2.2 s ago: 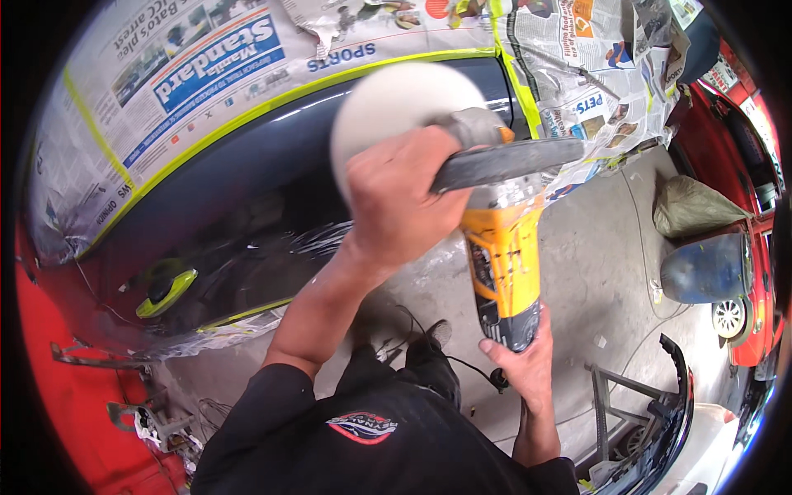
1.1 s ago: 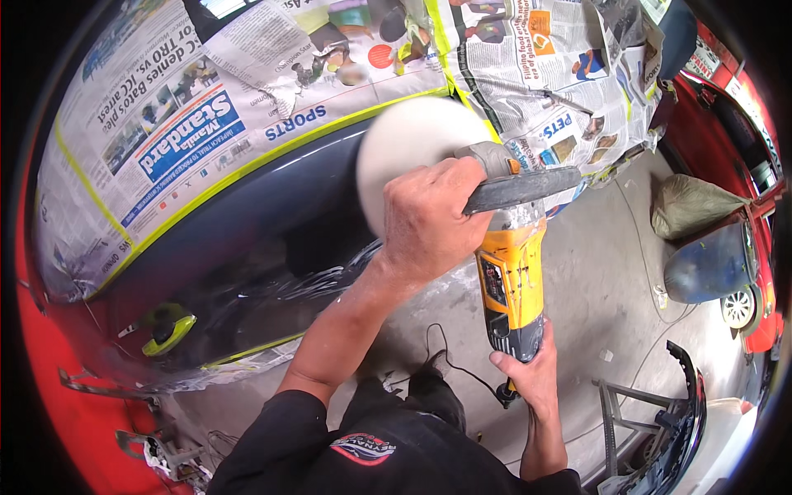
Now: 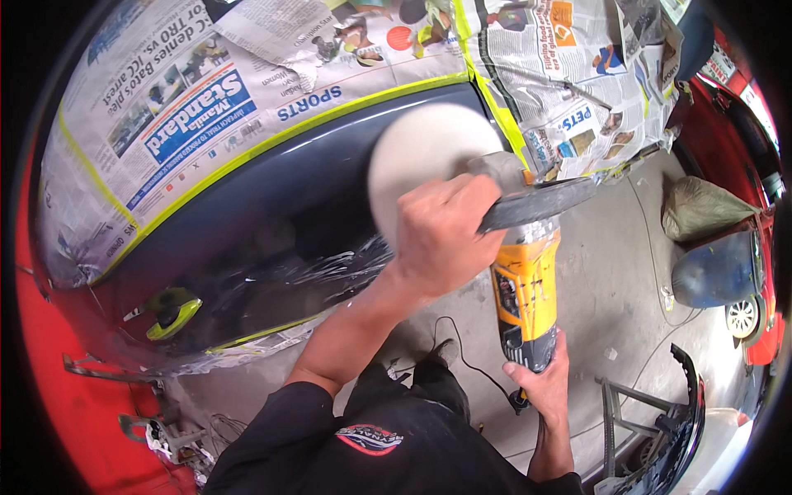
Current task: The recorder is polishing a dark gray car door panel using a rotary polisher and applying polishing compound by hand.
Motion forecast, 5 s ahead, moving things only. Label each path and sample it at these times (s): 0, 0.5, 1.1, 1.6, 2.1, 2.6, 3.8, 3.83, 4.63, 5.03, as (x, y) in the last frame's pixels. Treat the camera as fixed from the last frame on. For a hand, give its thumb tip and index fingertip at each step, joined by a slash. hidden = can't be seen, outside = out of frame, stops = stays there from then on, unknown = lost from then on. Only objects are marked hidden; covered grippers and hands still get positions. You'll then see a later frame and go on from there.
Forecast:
yellow rotary polisher with white pad: (517, 233) (447, 182) (557, 135) (560, 153) (480, 242) (434, 303) (470, 303) (465, 302) (456, 255) (486, 231)
large taped newspaper masking sheet: (577, 124) (577, 124) (577, 124) (577, 124) (577, 124) (590, 146) (587, 180) stops
small triangular newspaper scrap: hidden hidden hidden hidden hidden (542, 152) (542, 337) stops
left hand: (494, 216)/(488, 207) (385, 155)/(347, 156) (544, 88)/(511, 86) (538, 157)/(516, 136) (419, 288)/(409, 281) (372, 334)/(361, 341) (420, 315)/(410, 322) (413, 314)/(400, 321) (424, 248)/(402, 243) (465, 213)/(447, 221)
right hand: (507, 366)/(539, 323) (552, 349)/(579, 251) (635, 298)/(644, 237) (622, 310)/(642, 241) (543, 374)/(552, 293) (575, 159)/(566, 142) (495, 426)/(517, 342) (495, 427)/(520, 340) (463, 388)/(496, 319) (498, 354)/(525, 285)

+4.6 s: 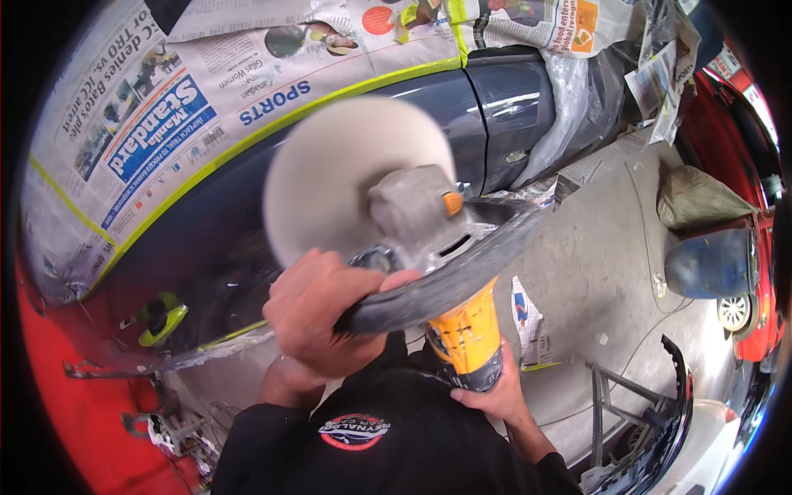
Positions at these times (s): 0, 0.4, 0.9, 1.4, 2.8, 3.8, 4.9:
yellow rotary polisher with white pad: (443, 270) (477, 243) (506, 256) (551, 210) (551, 158) (330, 209) (104, 416)
left hand: (405, 280)/(377, 283) (451, 240)/(430, 254) (495, 273)/(492, 268) (566, 196)/(551, 198) (516, 149)/(475, 119) (212, 251)/(194, 270) unknown
right hand: (451, 397)/(486, 324) (488, 364)/(517, 289) (508, 364)/(528, 300) (540, 340)/(558, 285) (627, 332)/(639, 259) (536, 383)/(534, 246) outside/(655, 304)

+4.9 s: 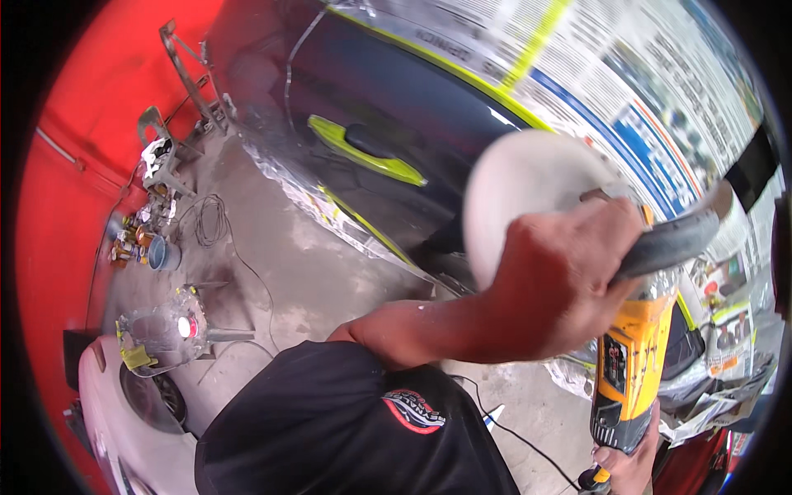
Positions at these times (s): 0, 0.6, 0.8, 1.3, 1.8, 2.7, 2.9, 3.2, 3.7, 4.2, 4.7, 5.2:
yellow rotary polisher with white pad: (631, 292) (300, 43) (331, 49) (565, 318) (641, 410) (539, 339) (586, 384) (597, 399) (468, 265) (577, 363) (638, 411) (623, 415)
left hand: (627, 272)/(625, 241) (247, 17)/(240, 18) (262, 23)/(254, 25) (531, 285)/(532, 266) (663, 406)/(673, 397) (547, 295)/(550, 300) (617, 380)/(614, 368) (623, 393)/(628, 380) (420, 203)/(418, 195) (600, 339)/(599, 334) (661, 407)/(666, 397) (647, 405)/(651, 403)
right hand: (602, 449)/(646, 393) (351, 161)/(415, 123) (380, 173)/(432, 126) (500, 426)/(554, 384) (553, 449)/(573, 441) (446, 397)/(506, 388) (486, 420)/(517, 417) (508, 436)/(531, 435) (412, 366)/(486, 348) (471, 418)/(519, 412) (547, 445)/(563, 442) (533, 442)/(553, 438)

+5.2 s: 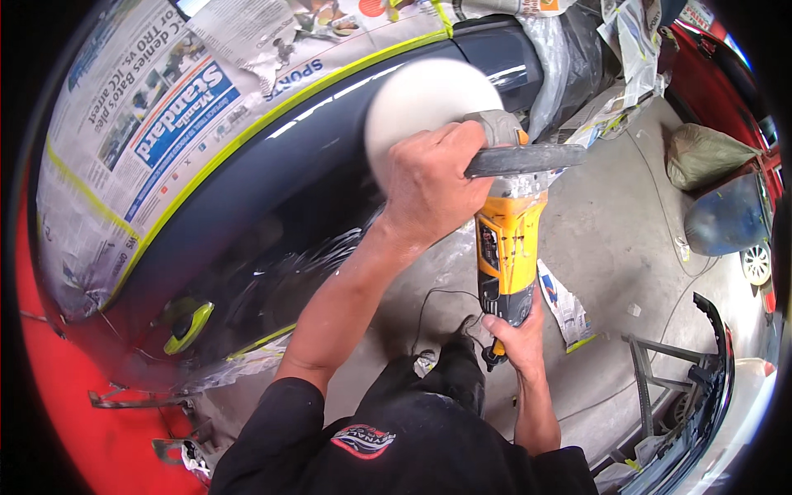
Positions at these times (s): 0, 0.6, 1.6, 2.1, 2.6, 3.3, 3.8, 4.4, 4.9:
yellow rotary polisher with white pad: (505, 191) (495, 207) (491, 213) (434, 230) (518, 176) (528, 139) (534, 137) (357, 221) (515, 154)
left hand: (483, 160)/(476, 154) (497, 175)/(475, 180) (498, 188)/(481, 197) (391, 209)/(375, 223) (493, 142)/(488, 134) (519, 104)/(514, 88) (535, 96)/(521, 92) (273, 243)/(264, 259) (489, 120)/(474, 112)
right hand: (485, 319)/(511, 281) (470, 329)/(490, 286) (471, 324)/(491, 279) (454, 353)/(480, 289) (523, 316)/(538, 269) (543, 297)/(546, 253) (555, 291)/(557, 251) (460, 344)/(470, 260) (535, 294)/(548, 254)

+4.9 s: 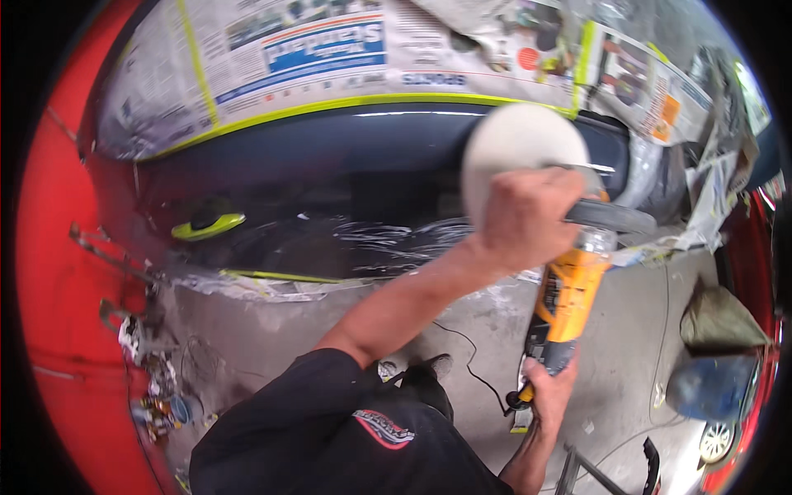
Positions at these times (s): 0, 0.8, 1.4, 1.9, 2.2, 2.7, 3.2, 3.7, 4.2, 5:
yellow rotary polisher with white pad: (577, 245) (228, 239) (387, 280) (499, 293) (491, 299) (493, 307) (507, 307) (522, 311) (528, 299) (538, 289)
left hand: (575, 211)/(569, 199) (169, 239)/(163, 241) (358, 260)/(337, 265) (510, 283)/(514, 283) (504, 292)/(507, 293) (506, 304)/(517, 305) (531, 304)/(537, 307) (543, 312)/(554, 311) (558, 298)/(560, 302) (564, 288)/(566, 291)
right hand: (529, 363)/(555, 336) (273, 343)/(315, 287) (347, 361)/(397, 331) (426, 345)/(454, 329) (421, 350)/(450, 332) (424, 354)/(450, 338) (440, 351)/(462, 335) (457, 364)/(471, 344) (462, 360)/(483, 336) (474, 360)/(497, 332)

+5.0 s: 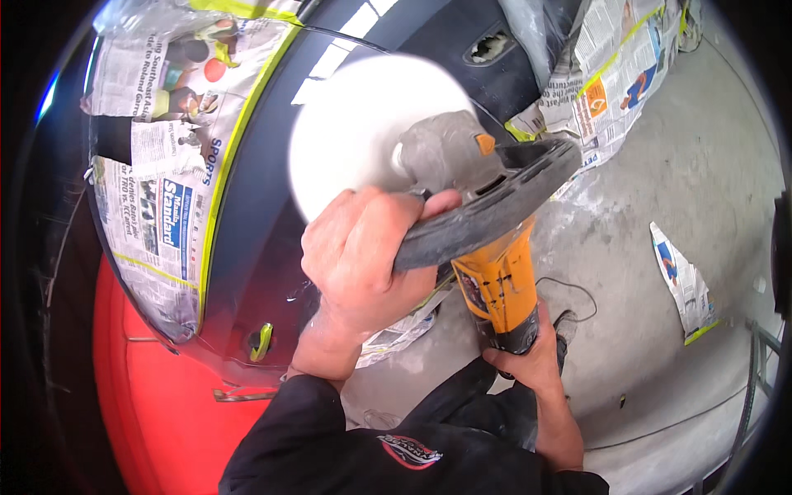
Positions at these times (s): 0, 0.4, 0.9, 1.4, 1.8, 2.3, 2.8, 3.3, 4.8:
yellow rotary polisher with white pad: (476, 218) (485, 243) (316, 179) (455, 215) (484, 260) (492, 250) (538, 252) (533, 248) (547, 248)
left hand: (444, 207)/(415, 223) (459, 234)/(432, 250) (195, 196)/(179, 200) (368, 207)/(344, 219) (462, 266)/(442, 271) (462, 252)/(462, 244) (547, 245)/(552, 232) (538, 246)/(542, 235) (553, 234)/(559, 224)
right hand: (487, 353)/(515, 293) (492, 366)/(518, 310) (412, 356)/(463, 256) (471, 360)/(519, 286) (489, 371)/(518, 316) (480, 356)/(510, 307) (507, 341)/(518, 314) (501, 339)/(513, 306) (511, 319)/(517, 303)

